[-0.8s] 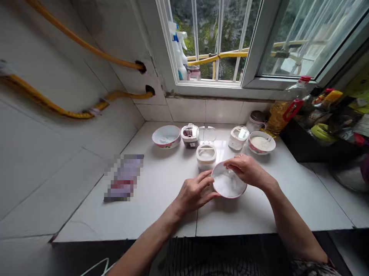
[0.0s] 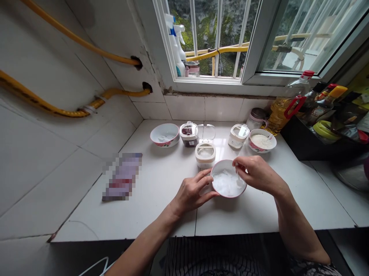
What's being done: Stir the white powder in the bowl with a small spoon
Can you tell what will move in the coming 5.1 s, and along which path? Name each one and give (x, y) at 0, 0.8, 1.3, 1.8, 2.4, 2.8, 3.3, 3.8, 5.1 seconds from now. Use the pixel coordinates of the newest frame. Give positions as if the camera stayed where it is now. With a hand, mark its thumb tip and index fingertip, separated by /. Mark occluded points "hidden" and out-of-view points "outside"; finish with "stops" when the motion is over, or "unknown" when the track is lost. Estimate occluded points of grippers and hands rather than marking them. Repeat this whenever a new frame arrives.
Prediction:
small white plastic spoon: (238, 175) (233, 179) (230, 176) (234, 172) (229, 167) (223, 167) (223, 175) (229, 171) (225, 173)
right hand: (238, 166)/(233, 169) (233, 171)/(233, 179) (235, 168)/(232, 174) (237, 165)/(233, 171) (235, 161)/(230, 164) (229, 162)/(223, 166) (229, 169)/(225, 174) (237, 163)/(233, 167) (233, 164)/(229, 167)

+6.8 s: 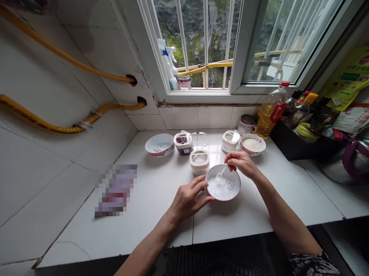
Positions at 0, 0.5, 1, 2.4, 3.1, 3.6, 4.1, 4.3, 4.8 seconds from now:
right hand: (228, 163)/(225, 166) (229, 162)/(226, 164) (228, 161)/(225, 163) (225, 167)/(221, 171) (222, 169)/(218, 172) (227, 163)/(223, 167) (225, 165)/(222, 169) (229, 161)/(225, 164) (228, 162)/(225, 166)

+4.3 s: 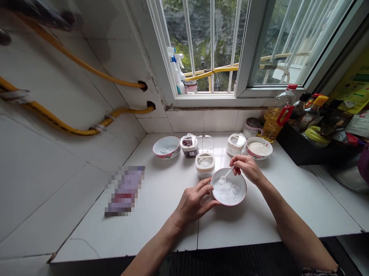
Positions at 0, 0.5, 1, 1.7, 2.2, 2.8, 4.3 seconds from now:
small white plastic spoon: (227, 175) (227, 175) (227, 176) (226, 171) (214, 159) (225, 183) (226, 173)
right hand: (234, 164)/(231, 168) (233, 166)/(230, 169) (233, 166)/(230, 170) (234, 162)/(232, 163) (225, 163)/(218, 164) (230, 172)/(226, 178) (236, 163)/(232, 166)

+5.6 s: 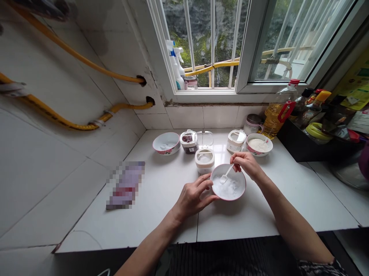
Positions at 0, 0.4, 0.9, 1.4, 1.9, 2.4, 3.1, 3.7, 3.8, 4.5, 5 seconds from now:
small white plastic spoon: (227, 173) (224, 169) (212, 156) (227, 170) (223, 175) (225, 172) (215, 153) (225, 163) (227, 168) (221, 174) (224, 172)
right hand: (233, 162)/(231, 165) (233, 160)/(230, 161) (224, 159)/(218, 161) (236, 160)/(232, 162) (229, 167)/(225, 172) (233, 161)/(230, 163) (228, 152)/(224, 152) (235, 154)/(231, 155) (235, 156)/(231, 158) (227, 167)/(222, 170) (232, 161)/(228, 164)

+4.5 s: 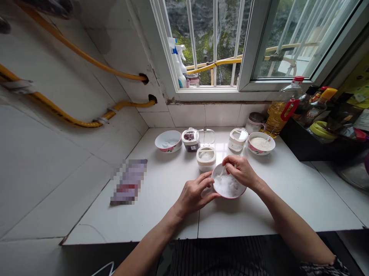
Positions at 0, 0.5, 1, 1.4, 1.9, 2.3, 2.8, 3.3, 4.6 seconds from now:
small white plastic spoon: (222, 172) (225, 170) (225, 164) (214, 155) (226, 169) (223, 171) (225, 166) (215, 153) (223, 174)
right hand: (229, 165)/(223, 168) (233, 159)/(230, 162) (234, 155)/(232, 156) (225, 156)/(220, 157) (233, 160)/(229, 164) (230, 163)/(225, 166) (233, 156)/(231, 158) (227, 157)/(219, 157) (229, 166)/(226, 169)

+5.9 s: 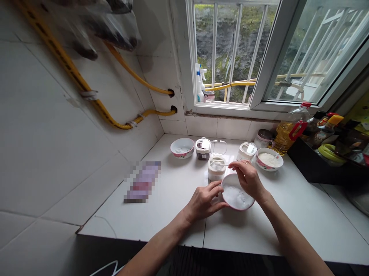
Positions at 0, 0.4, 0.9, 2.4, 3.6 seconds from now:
small white plastic spoon: (224, 165) (224, 166) (236, 170) (235, 182) (236, 180)
right hand: (234, 167)/(227, 168) (233, 166)/(226, 167) (247, 164)/(243, 165) (242, 173)/(238, 176) (242, 169)/(241, 171)

